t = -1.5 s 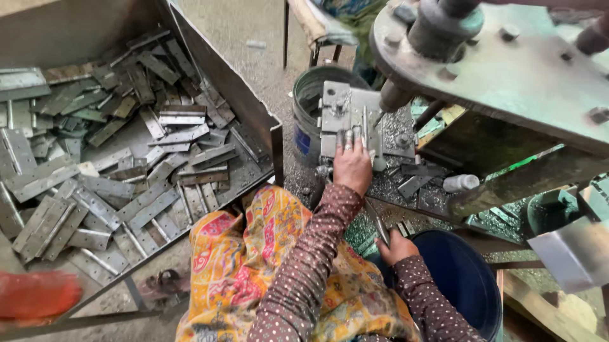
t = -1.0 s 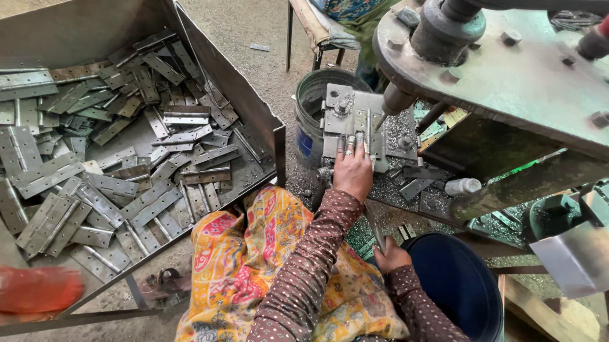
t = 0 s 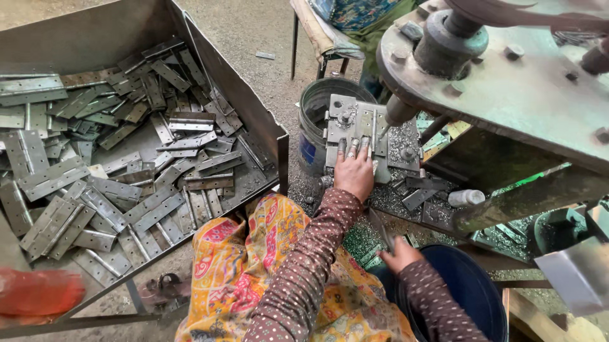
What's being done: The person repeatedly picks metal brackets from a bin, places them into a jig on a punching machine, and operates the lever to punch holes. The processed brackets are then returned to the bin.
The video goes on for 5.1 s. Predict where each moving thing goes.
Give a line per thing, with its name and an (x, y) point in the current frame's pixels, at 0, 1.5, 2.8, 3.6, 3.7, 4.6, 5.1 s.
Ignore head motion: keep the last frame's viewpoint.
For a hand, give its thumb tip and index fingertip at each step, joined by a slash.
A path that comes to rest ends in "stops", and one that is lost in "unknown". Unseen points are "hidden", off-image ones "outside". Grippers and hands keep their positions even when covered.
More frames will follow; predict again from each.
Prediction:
steel machine lever: (379, 226) (386, 208) (398, 204) (395, 206) (395, 207) (375, 210) (386, 217)
steel hinge bracket: (372, 130) (367, 116) stops
tarnished steel hinge bracket: hidden hidden (220, 172) (215, 173) (213, 176) (247, 175) (372, 157)
left hand: (366, 163)/(366, 159) (209, 180)/(199, 165) (216, 187)/(210, 175) (222, 194)/(207, 185) (214, 195)/(204, 188) (234, 194)/(230, 184) (389, 194)/(378, 168)
right hand: (379, 248)/(395, 244) (413, 219)/(421, 215) (422, 212)/(431, 212) (421, 215)/(429, 215) (420, 213)/(427, 213) (395, 220)/(401, 218) (401, 221)/(404, 217)

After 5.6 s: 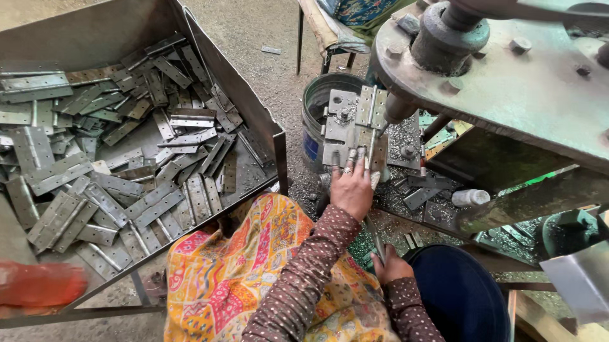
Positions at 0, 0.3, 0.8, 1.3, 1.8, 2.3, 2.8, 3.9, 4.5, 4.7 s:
steel machine lever: (375, 237) (380, 228) (375, 237) (373, 240) (376, 238) (381, 214) (388, 220) (374, 242) (378, 239) (377, 235)
tarnished steel hinge bracket: (371, 149) (370, 150) (372, 142) (373, 128) (374, 119) (370, 138) (385, 169) (368, 151) (373, 138) (373, 137)
left hand: (364, 178)/(363, 175) (365, 181)/(361, 171) (366, 179)/(361, 178) (367, 163)/(364, 158) (364, 149)/(363, 146) (369, 175)/(366, 174) (384, 178)/(381, 175) (363, 176)/(360, 167) (367, 163)/(364, 150) (366, 173)/(364, 165)
right hand: (374, 252)/(388, 243) (377, 246)/(395, 242) (371, 262)/(386, 255) (373, 258)/(387, 255) (374, 258)/(388, 256) (392, 219)/(411, 206) (404, 216)/(420, 206) (371, 255)/(383, 249) (377, 251)/(391, 250) (374, 256)/(387, 251)

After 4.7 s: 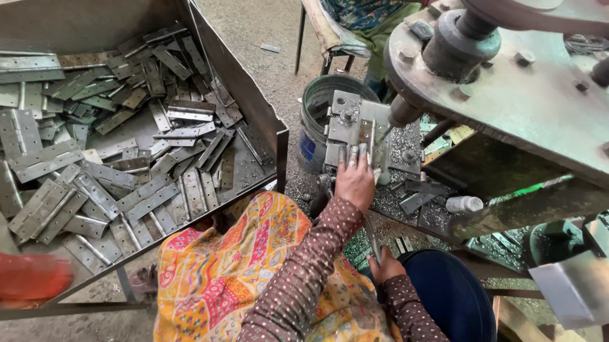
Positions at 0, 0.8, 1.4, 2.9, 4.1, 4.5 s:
steel machine lever: (372, 237) (379, 228) (382, 235) (378, 207) (382, 211) (385, 215)
tarnished steel hinge bracket: (372, 140) (376, 131) (375, 111) stops
brownish steel hinge bracket: (215, 151) (215, 151) (215, 151) (232, 133) (375, 163) (377, 147)
left hand: (366, 175)/(364, 167) (368, 170)/(367, 161) (371, 163)/(368, 157) (199, 145)/(191, 139) (374, 198)/(356, 177) (376, 175)/(371, 160)
right hand: (368, 257)/(381, 253) (376, 250)/(394, 246) (375, 253)/(395, 254) (396, 220)/(404, 215) stops

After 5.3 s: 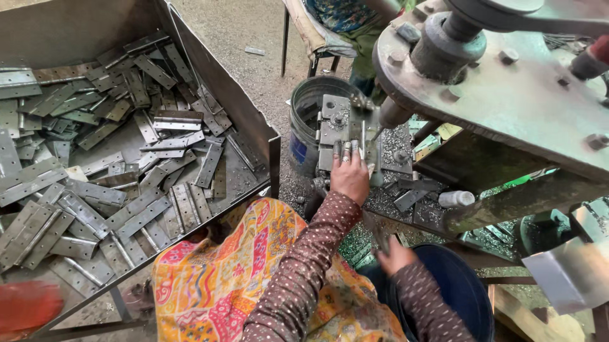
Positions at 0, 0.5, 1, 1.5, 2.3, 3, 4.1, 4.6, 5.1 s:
steel machine lever: (377, 233) (380, 223) (371, 230) (367, 236) (372, 233) (387, 226) (370, 242) (377, 220) (369, 234)
brownish steel hinge bracket: (364, 139) (367, 133) (362, 131) (364, 128) (362, 122) (386, 169) (364, 152) (361, 141) (360, 139)
left hand: (362, 167)/(359, 156) (363, 170)/(361, 161) (361, 165)/(357, 158) (359, 165)/(357, 160) (355, 151)/(353, 150) (394, 178)/(384, 175) (365, 176)/(359, 167) (362, 170)/(355, 161) (360, 169)/(356, 160)
right hand: (377, 249)/(389, 242) (378, 247)/(394, 241) (371, 251)/(387, 244) (365, 259)/(377, 254) (371, 249)/(386, 248) (404, 221)/(414, 214) (368, 256)/(385, 245) (375, 242)/(391, 237) (368, 252)/(381, 245)

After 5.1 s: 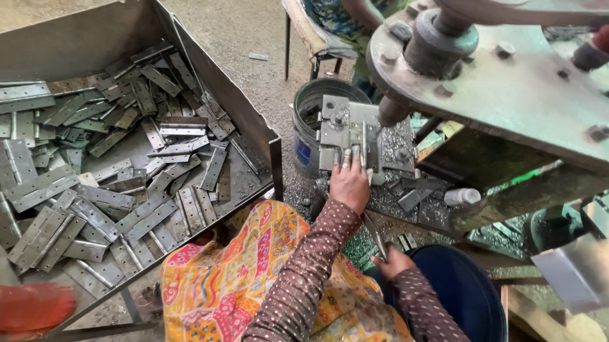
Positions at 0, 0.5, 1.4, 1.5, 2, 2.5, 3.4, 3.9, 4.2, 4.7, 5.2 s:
steel machine lever: (375, 236) (375, 236) (383, 234) (386, 227) (389, 209) (399, 208) (402, 209) (397, 211) (379, 209) (383, 219) (385, 216)
brownish steel hinge bracket: (364, 141) (368, 126) (366, 127) (366, 117) stops
grey steel hinge bracket: (214, 168) (214, 168) (214, 168) (214, 168) (214, 157) (216, 154) (212, 156) (212, 155) (212, 168) (345, 155) (356, 152)
left hand: (363, 170)/(359, 161) (362, 161)/(359, 157) (362, 165)/(358, 161) (336, 177)/(333, 162) (226, 170)/(212, 163) (216, 169)/(212, 160) (213, 170)/(211, 165) (208, 173)/(200, 163) (203, 176)/(184, 166) (343, 164)/(335, 145) (358, 178)/(362, 162)
right hand: (374, 253)/(387, 246) (371, 258)/(383, 253) (387, 249)/(402, 245) (396, 232)/(407, 228) (418, 221)/(426, 219) (426, 217)/(432, 218) (422, 210)/(433, 212) (417, 213)/(425, 213) (402, 216)/(409, 212) (392, 224)/(399, 220) (397, 219)/(403, 216)

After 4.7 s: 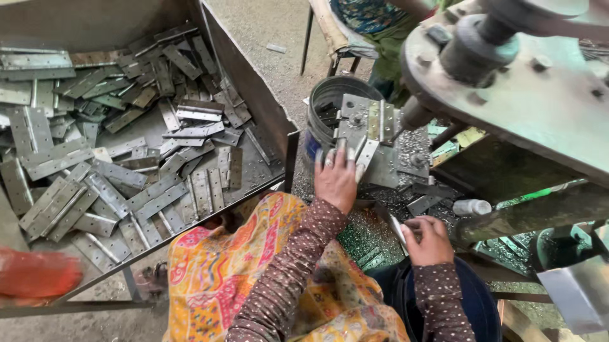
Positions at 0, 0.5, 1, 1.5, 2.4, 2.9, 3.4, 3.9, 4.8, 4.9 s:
steel machine lever: (393, 224) (396, 221) (415, 245) (405, 232) (380, 247) (384, 232) (388, 226) (379, 243) (396, 231) (399, 233)
grey steel hinge bracket: (363, 158) (375, 155) (412, 198) (392, 171) (385, 157) (381, 142) (382, 138) (381, 136) (381, 155) (385, 177)
left hand: (358, 166)/(351, 147) (372, 182)/(377, 166) (416, 219)/(416, 206) (388, 195)/(383, 178) (377, 178)/(373, 171) (378, 166)/(372, 161) (377, 173)/(372, 169) (377, 169)/(370, 165) (379, 191)/(373, 186) (379, 202)/(376, 190)
right hand: (403, 230)/(409, 226) (408, 225)/(414, 223) (423, 226)/(437, 213) (421, 227)/(432, 217) (374, 261)/(388, 252) (383, 249)/(397, 245) (383, 251)/(401, 249) (374, 263)/(388, 260) (407, 228)/(419, 219) (410, 227)/(422, 217)

